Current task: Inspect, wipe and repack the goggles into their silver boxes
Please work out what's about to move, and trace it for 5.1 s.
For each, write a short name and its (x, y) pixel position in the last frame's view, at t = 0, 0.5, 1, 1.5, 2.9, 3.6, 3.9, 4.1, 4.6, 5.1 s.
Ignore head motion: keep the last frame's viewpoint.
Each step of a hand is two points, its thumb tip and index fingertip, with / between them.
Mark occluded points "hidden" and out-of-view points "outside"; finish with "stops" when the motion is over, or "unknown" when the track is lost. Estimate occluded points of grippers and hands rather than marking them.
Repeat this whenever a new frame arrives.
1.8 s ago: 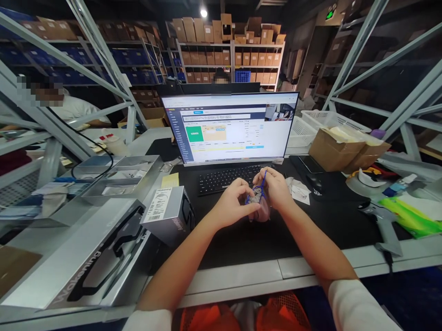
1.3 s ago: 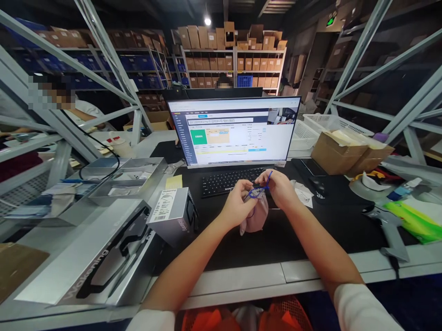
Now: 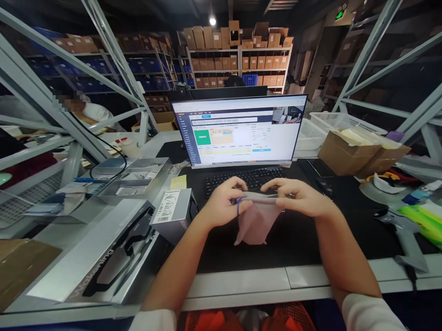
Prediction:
grey drawstring pouch: (256, 219) (249, 208) (265, 191) (252, 180) (268, 206) (281, 261) stops
clear goggles with grey arms: hidden hidden (288, 174) (308, 169) (300, 170) (306, 166) (306, 167) (308, 165) (307, 165) (304, 168)
small clear lens insert: hidden hidden hidden hidden hidden (240, 207) (236, 205) (243, 191) (266, 194) hidden
left hand: (253, 202)/(246, 206) (247, 192)/(254, 200) (255, 200)/(255, 180) (230, 173)/(232, 176) (266, 207)/(272, 204) (253, 225)/(245, 226) (238, 218)/(236, 215) (242, 204)/(244, 198) (259, 194)/(265, 194) (265, 192)/(267, 190)
right hand: (274, 202)/(283, 210) (268, 204)/(266, 197) (290, 174)/(290, 180) (334, 154)/(327, 161) (322, 156)/(318, 162) (332, 154)/(328, 159) (330, 154)/(326, 160) (332, 154)/(327, 159) (331, 152)/(327, 158) (327, 154)/(324, 160)

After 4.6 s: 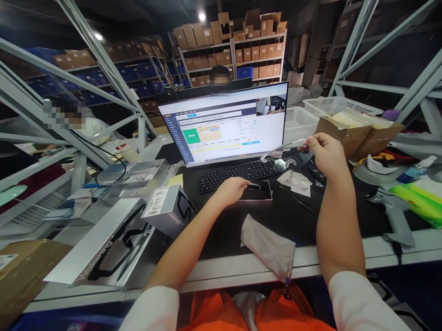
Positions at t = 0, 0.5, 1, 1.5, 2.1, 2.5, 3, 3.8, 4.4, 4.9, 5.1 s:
grey drawstring pouch: (268, 246) (268, 246) (277, 252) (249, 180) (266, 186) (260, 185) stops
clear goggles with grey arms: (287, 154) (283, 156) (281, 157) (287, 155) (292, 152) (263, 172) (250, 179) (238, 175) (243, 186) (226, 171) (236, 177)
left hand: (245, 186)/(252, 185) (251, 183)/(254, 182) (275, 251)/(280, 225) (236, 178)/(237, 181) (270, 193)/(263, 189) (229, 176)/(242, 175) (233, 188)/(237, 198) (236, 198)/(232, 177) (240, 195)/(235, 172) (217, 174)/(217, 170) (225, 176)/(221, 165)
right hand: (306, 138)/(305, 144) (304, 140)/(302, 147) (300, 137)/(300, 146) (307, 136)/(307, 144) (315, 134)/(311, 143) (284, 151)/(281, 156) (263, 164)/(261, 162) (264, 154)/(262, 164) (260, 172)/(258, 183) (305, 136)/(296, 134) (323, 139)/(321, 140)

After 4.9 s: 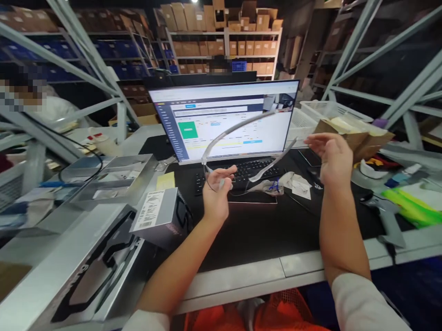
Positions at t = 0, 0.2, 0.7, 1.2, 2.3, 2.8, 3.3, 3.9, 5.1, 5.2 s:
clear goggles with grey arms: (238, 175) (249, 182) (250, 192) (246, 192) (255, 202) (248, 195) (249, 195) stops
light grey cleaning cloth: (289, 180) (289, 180) (289, 180) (293, 160) (268, 214) (269, 199) (263, 196) (258, 205) (262, 189) (261, 189)
left hand: (228, 177)/(227, 172) (237, 180)/(232, 167) (236, 189)/(244, 178) (232, 188)/(240, 174) (248, 200)/(264, 189) (242, 191)/(243, 176) (243, 192)/(247, 183) (243, 195)/(246, 194) (234, 191)/(237, 177) (234, 191)/(237, 177)
right hand: (330, 139)/(316, 137) (331, 143)/(327, 144) (292, 170)/(288, 168) (299, 145)/(297, 153) (257, 203)/(259, 202) (267, 196)/(269, 201) (258, 194)/(266, 201) (247, 193)/(261, 202) (265, 187)/(263, 200) (264, 188)/(261, 201)

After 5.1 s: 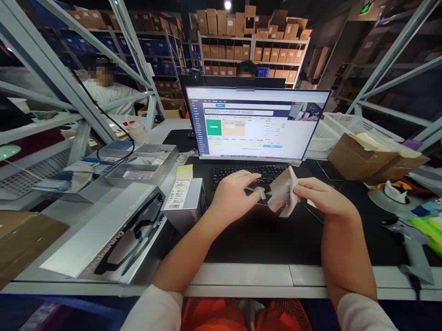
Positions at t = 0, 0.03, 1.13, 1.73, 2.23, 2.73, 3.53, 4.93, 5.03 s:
clear goggles with grey arms: (271, 198) (271, 198) (273, 197) (275, 199) (268, 189) (268, 194) (266, 193) (269, 191) (270, 192)
light grey cleaning cloth: (284, 191) (283, 191) (283, 195) (283, 197) (278, 185) (279, 192) (272, 198) (277, 189) (278, 190)
left hand: (257, 188)/(261, 176) (258, 188)/(262, 176) (264, 188)/(265, 176) (266, 192)/(269, 180) (261, 187)/(263, 177) (270, 193)/(269, 185) (259, 187)/(264, 173) (252, 180)/(255, 170) (252, 180)/(255, 171)
right hand: (291, 188)/(285, 201) (289, 189)/(283, 202) (287, 190)/(280, 199) (283, 191)/(281, 202) (279, 186)/(277, 191) (276, 187)/(275, 195) (281, 197)/(280, 206) (284, 188)/(282, 199) (284, 189)/(280, 199)

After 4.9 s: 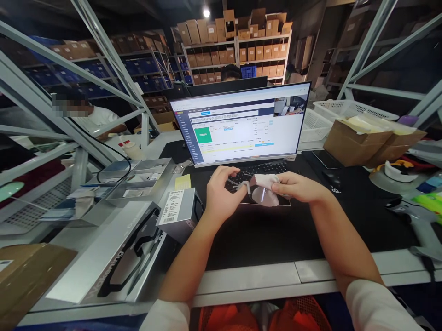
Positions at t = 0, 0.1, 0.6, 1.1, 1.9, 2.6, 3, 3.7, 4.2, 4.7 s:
clear goggles with grey arms: (258, 192) (260, 193) (259, 189) (237, 171) (254, 180) (254, 181) (253, 180) (277, 214) (270, 209) (251, 190)
light grey cleaning cloth: (266, 188) (267, 189) (266, 184) (268, 172) (260, 178) (266, 182) (271, 181) (274, 176) (257, 183) (256, 181)
left hand: (241, 183)/(242, 173) (241, 183)/(242, 174) (242, 183)/(243, 173) (220, 173)/(215, 162) (253, 183)/(246, 172) (250, 184)/(248, 173) (239, 182)/(241, 170) (258, 205)/(274, 198) (249, 202)/(263, 195) (243, 186)/(248, 179)
right hand: (271, 188)/(273, 198) (272, 188)/(271, 198) (267, 180)/(276, 191) (279, 163)/(262, 159) (260, 179)/(253, 181) (258, 182)/(256, 179) (280, 163)/(274, 164) (282, 170)/(271, 169) (265, 174)/(262, 160) (266, 196)/(258, 174)

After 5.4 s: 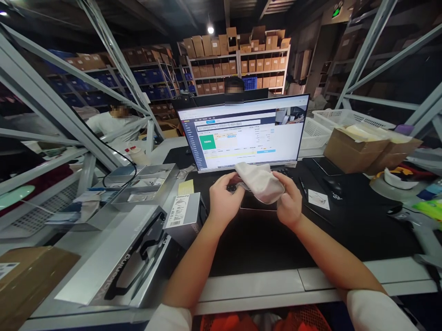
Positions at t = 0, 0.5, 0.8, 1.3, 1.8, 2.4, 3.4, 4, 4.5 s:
clear goggles with grey arms: (249, 188) (249, 192) (256, 200) (260, 195) (260, 196) (257, 188) (242, 172) (257, 183) (266, 192)
light grey cleaning cloth: (261, 182) (251, 182) (260, 182) (260, 205) (260, 215) (265, 208) hidden (302, 166) (278, 185)
left hand: (239, 186)/(241, 174) (243, 193)/(249, 186) (250, 203)/(251, 181) (255, 201)/(259, 182) (249, 204)/(261, 191) (250, 196)/(258, 188) (227, 172)/(231, 169) (262, 195)/(259, 188) (267, 204)/(267, 195)
right hand: (277, 192)/(271, 174) (262, 189)/(251, 185) (267, 188)/(257, 184) (260, 196)/(259, 198) (262, 196)/(259, 202) (263, 191)/(265, 199) unknown

